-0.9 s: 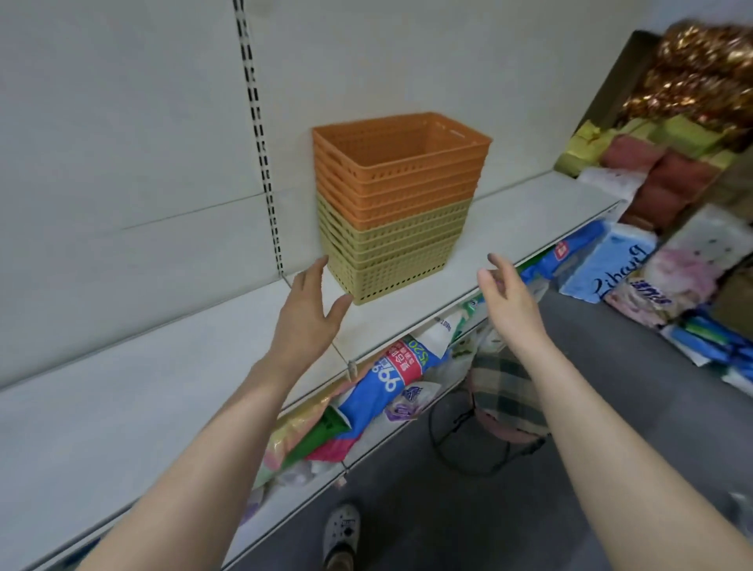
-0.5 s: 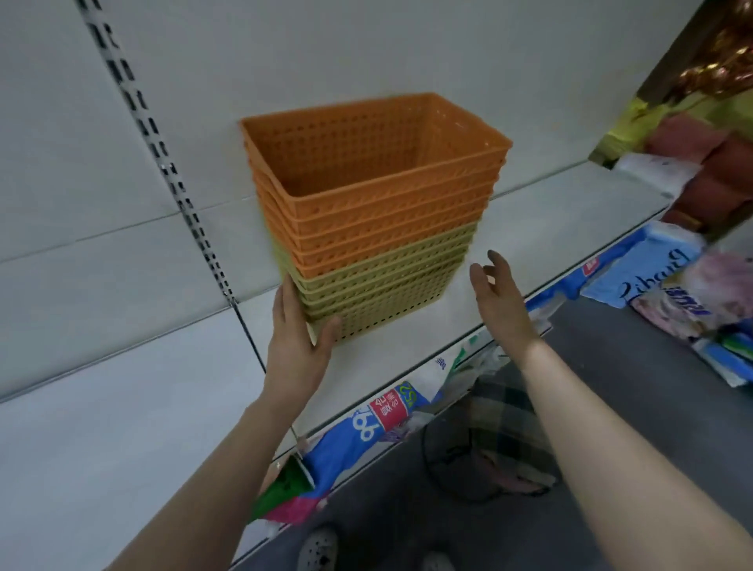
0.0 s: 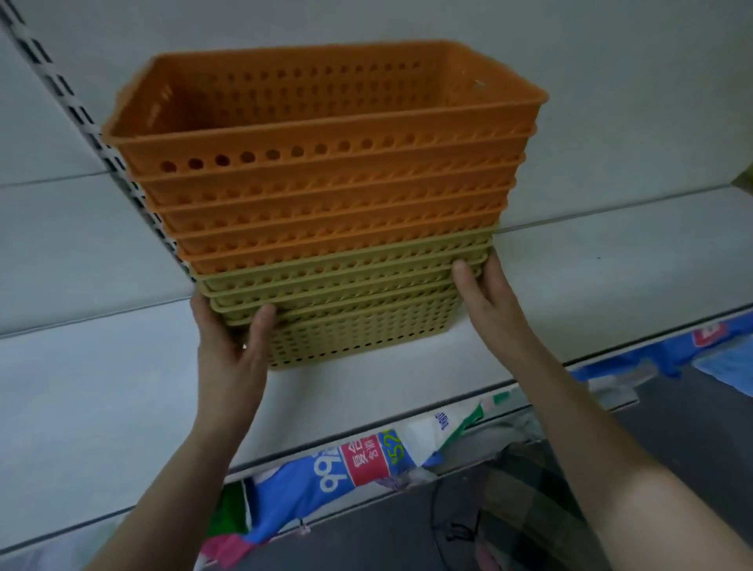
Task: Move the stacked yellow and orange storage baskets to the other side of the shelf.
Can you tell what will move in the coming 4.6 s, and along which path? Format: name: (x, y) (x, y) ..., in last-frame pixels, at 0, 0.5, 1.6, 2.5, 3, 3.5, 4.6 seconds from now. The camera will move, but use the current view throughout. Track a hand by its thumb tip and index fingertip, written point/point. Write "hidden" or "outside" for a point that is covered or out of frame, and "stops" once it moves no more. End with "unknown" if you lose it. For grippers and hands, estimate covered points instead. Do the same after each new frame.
stack of orange and yellow baskets: (335, 212) (339, 241) hidden hidden hidden hidden hidden
left hand: (266, 306)/(226, 272) (225, 322)/(191, 286) unknown

